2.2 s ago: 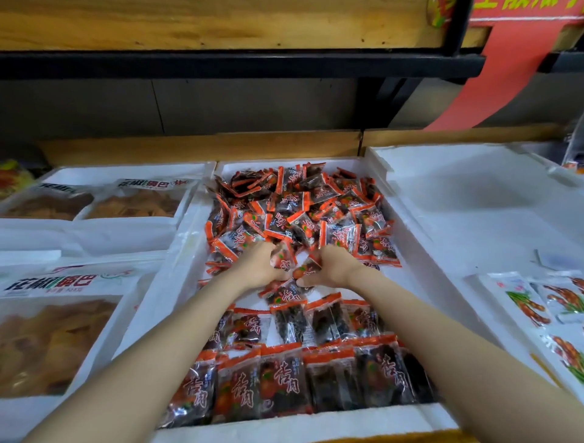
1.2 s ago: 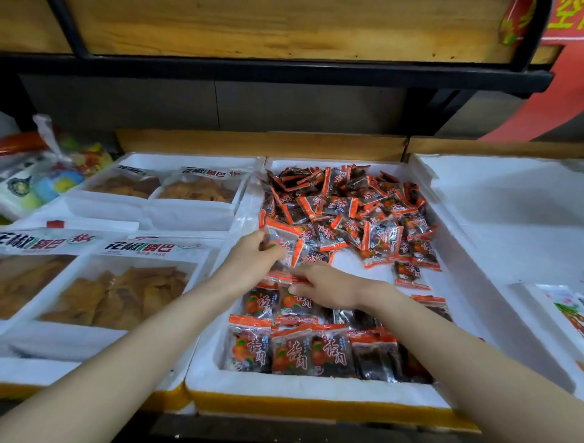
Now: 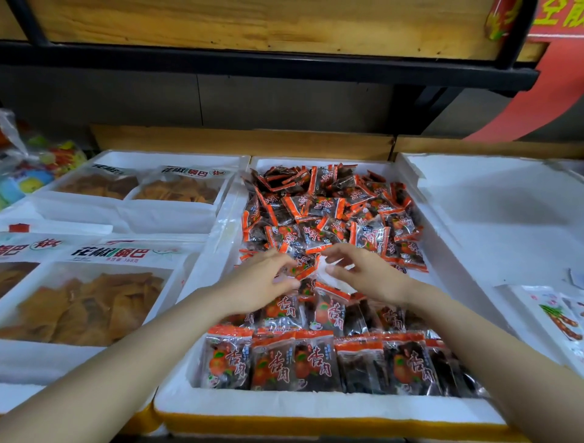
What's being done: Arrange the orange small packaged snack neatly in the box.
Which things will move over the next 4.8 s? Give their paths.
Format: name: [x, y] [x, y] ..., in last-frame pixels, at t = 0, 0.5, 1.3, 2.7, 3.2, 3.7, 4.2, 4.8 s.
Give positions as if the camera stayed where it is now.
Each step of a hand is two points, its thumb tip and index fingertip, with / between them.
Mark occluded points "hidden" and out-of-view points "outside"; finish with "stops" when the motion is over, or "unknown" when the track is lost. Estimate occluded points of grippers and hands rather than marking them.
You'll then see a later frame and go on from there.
orange snack packet: hidden [287, 264] [293, 203] [307, 225] [310, 231] [323, 239] [337, 247] [362, 256]
orange snack packet: hidden hidden hidden [365, 255] [373, 220] [427, 306] [422, 314] [427, 317]
orange snack packet: hidden hidden hidden hidden hidden hidden [404, 275] [400, 261]
left hand: [300, 275]/[296, 254] [290, 270]/[281, 251] [290, 207]/[288, 210] [313, 221]/[312, 215] [318, 227]/[317, 220] [338, 235]/[321, 234] [353, 250]/[334, 249] [375, 250]/[358, 235]
right hand: [324, 262]/[319, 250] [300, 266]/[303, 257] [308, 263]/[314, 248] [358, 282]/[356, 243] [369, 213]/[377, 226] [414, 281]/[430, 289] [402, 279]/[399, 277] [410, 248]/[412, 263]

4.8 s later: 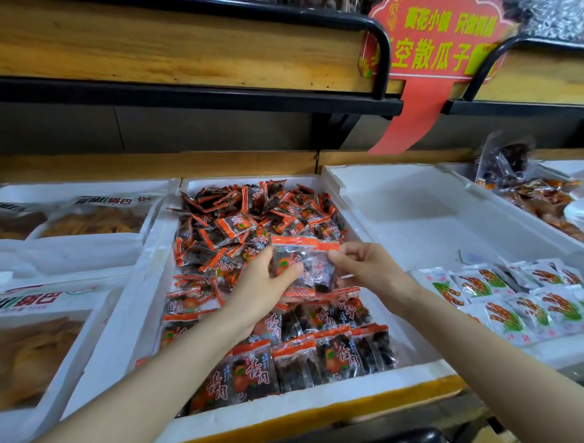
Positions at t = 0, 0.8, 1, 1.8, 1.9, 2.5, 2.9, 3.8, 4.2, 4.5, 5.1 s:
orange snack packet: [292, 265] [276, 273] [295, 271] [294, 317] stops
orange snack packet: [319, 265] [319, 309] [319, 309] [319, 309] [319, 309] [319, 309] [319, 309] hidden hidden hidden hidden
orange snack packet: hidden hidden hidden hidden hidden [256, 268] [257, 263] [134, 237] [122, 260] [126, 257] [132, 266]
orange snack packet: hidden hidden hidden hidden hidden hidden [281, 246] [181, 314] [175, 331] stops
left hand: [299, 258]/[286, 246] [280, 275]/[268, 279] [290, 285]/[283, 274] [267, 323]/[277, 292] [266, 325]/[276, 294] [260, 276]/[249, 256] [264, 273]/[253, 248] [129, 240]/[122, 230] [117, 258]/[106, 252] [121, 255]/[109, 248] [128, 264]/[113, 261]
right hand: [330, 251]/[333, 265] [298, 265]/[296, 269] [295, 260]/[297, 267] [289, 299]/[278, 290] [291, 294]/[283, 286] [268, 265]/[277, 250] [271, 255]/[282, 243] [174, 303]/[182, 289] [182, 280]/[183, 273] [178, 299]/[178, 290] [192, 283]/[184, 285]

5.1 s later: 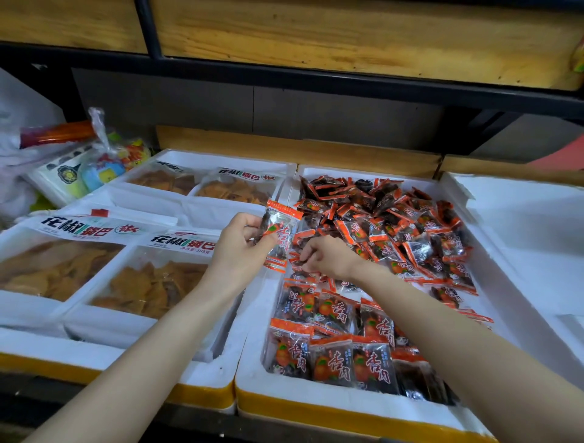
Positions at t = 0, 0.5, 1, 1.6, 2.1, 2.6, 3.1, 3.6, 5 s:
orange snack packet: [278, 235] [304, 240] [327, 257] [381, 304] [374, 313] stops
orange snack packet: [306, 269] [335, 288] [340, 306] [337, 306] [337, 305] [331, 301] stops
orange snack packet: hidden hidden hidden hidden hidden hidden [332, 239] [328, 220] [339, 230]
orange snack packet: hidden hidden hidden hidden hidden hidden [385, 246] [393, 218] [368, 216]
left hand: [276, 233]/[269, 227] [300, 237]/[296, 231] [326, 254]/[321, 246] [351, 324]/[352, 275] [358, 332]/[356, 273] [364, 287]/[360, 255] [333, 254]/[335, 224] [323, 204]/[318, 215] [344, 214]/[333, 213]
right hand: [308, 262]/[303, 263] [340, 264]/[335, 272] [352, 243]/[341, 252] [381, 284]/[381, 290] [367, 294]/[360, 268] [378, 269]/[374, 240] [389, 246]/[381, 232] [388, 222]/[390, 209] [381, 222]/[372, 208]

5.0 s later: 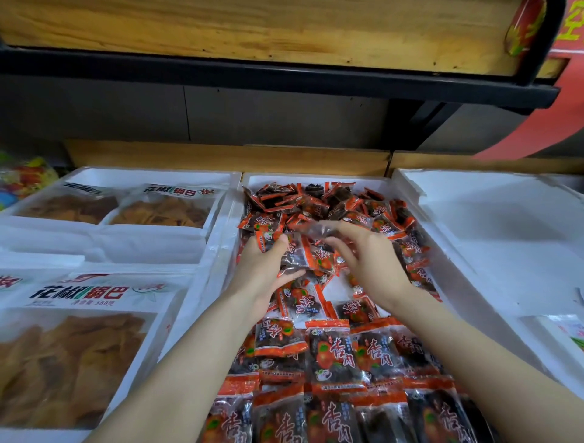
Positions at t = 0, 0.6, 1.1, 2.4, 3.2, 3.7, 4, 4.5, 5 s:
orange snack packet: [285, 248] [278, 237] [281, 236] [190, 217] [135, 242] [166, 257] [189, 265] stops
orange snack packet: [315, 230] [312, 240] [316, 250] [230, 221] [172, 264] [202, 284] [226, 296] stops
orange snack packet: hidden hidden [355, 269] [292, 262] [239, 331] [242, 337] stops
orange snack packet: hidden hidden hidden hidden hidden hidden [273, 298] [281, 306] [285, 302]
left hand: [286, 231]/[278, 228] [309, 247]/[300, 227] [314, 240]/[300, 228] [231, 211]/[208, 206] [185, 239]/[163, 228] [215, 257]/[192, 246] [234, 268]/[211, 258] [231, 274]/[208, 260] [230, 270]/[206, 255]
right hand: [329, 236]/[318, 220] [329, 240]/[321, 234] [346, 277]/[342, 269] [290, 259]/[297, 252] [224, 316]/[248, 320] [272, 308]/[271, 289] [273, 324]/[277, 310] [273, 315]/[279, 308] [294, 289]/[288, 288]

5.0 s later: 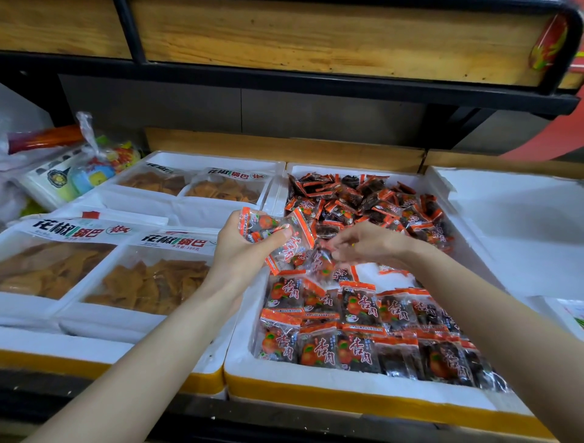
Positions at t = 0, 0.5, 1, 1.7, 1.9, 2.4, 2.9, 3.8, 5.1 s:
orange snack packet: [258, 224] [261, 227] [311, 241] [247, 245] [243, 253] [264, 278] [287, 299] [251, 283] [337, 302]
orange snack packet: [291, 241] [294, 244] [343, 262] [281, 326] [281, 327] [282, 333] stops
orange snack packet: [323, 265] [323, 292] [321, 299] stops
orange snack packet: hidden hidden hidden [282, 250] [270, 259] [293, 285] [327, 303] [341, 307] [358, 307]
left hand: [290, 228]/[272, 217] [293, 233]/[276, 222] [340, 246]/[325, 236] [245, 219]/[249, 219] [242, 226]/[247, 228] [263, 250]/[268, 246] [289, 274]/[292, 274] [258, 272]/[253, 263] [362, 293]/[342, 282]
right hand: [332, 255]/[326, 255] [328, 262]/[320, 264] [347, 252]/[340, 257] [281, 304]/[287, 311] [281, 308]/[288, 318] [310, 261]/[297, 271] [337, 291]/[319, 296] [348, 297]/[353, 301] [360, 288]/[361, 308]

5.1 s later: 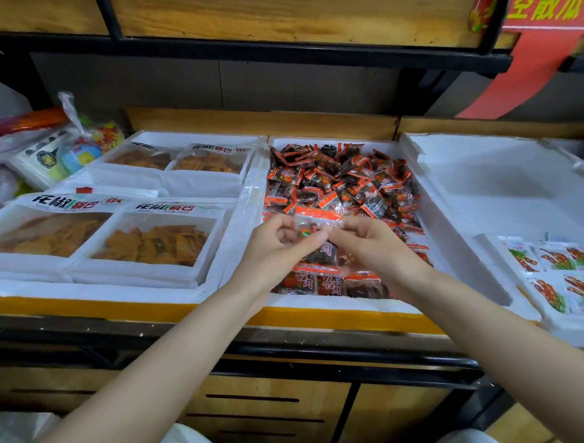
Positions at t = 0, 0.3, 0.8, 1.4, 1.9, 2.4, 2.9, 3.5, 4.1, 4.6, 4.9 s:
orange snack packet: [306, 239] [301, 277] stops
orange snack packet: [321, 239] [352, 266] [338, 281] stops
orange snack packet: hidden hidden hidden hidden [317, 227] [320, 231] [291, 172] [267, 163] [266, 167] [286, 179] [290, 181]
orange snack packet: hidden hidden hidden [333, 205] [333, 205] [331, 206] [317, 182] [291, 174] [289, 179] [306, 194] [310, 197]
orange snack packet: hidden hidden hidden hidden hidden hidden hidden [303, 233] [338, 193] [367, 249] [364, 253]
left hand: [326, 231]/[311, 227] [309, 276]/[318, 251] [306, 278]/[316, 254] [312, 244]/[305, 237] [315, 225]/[319, 211] [327, 235]/[318, 228] [301, 160]/[312, 170] [284, 161]/[280, 162] [283, 165]/[278, 164] [302, 179]/[299, 176] [306, 183]/[303, 178]
right hand: [324, 226]/[325, 242] [351, 249]/[369, 262] [336, 270]/[345, 257] [324, 250]/[317, 230] [341, 209]/[343, 187] [333, 208]/[340, 202] [316, 175]/[320, 185] [297, 227]/[314, 238] [341, 185]/[342, 186] [345, 232]/[341, 234] [339, 233]/[338, 225]

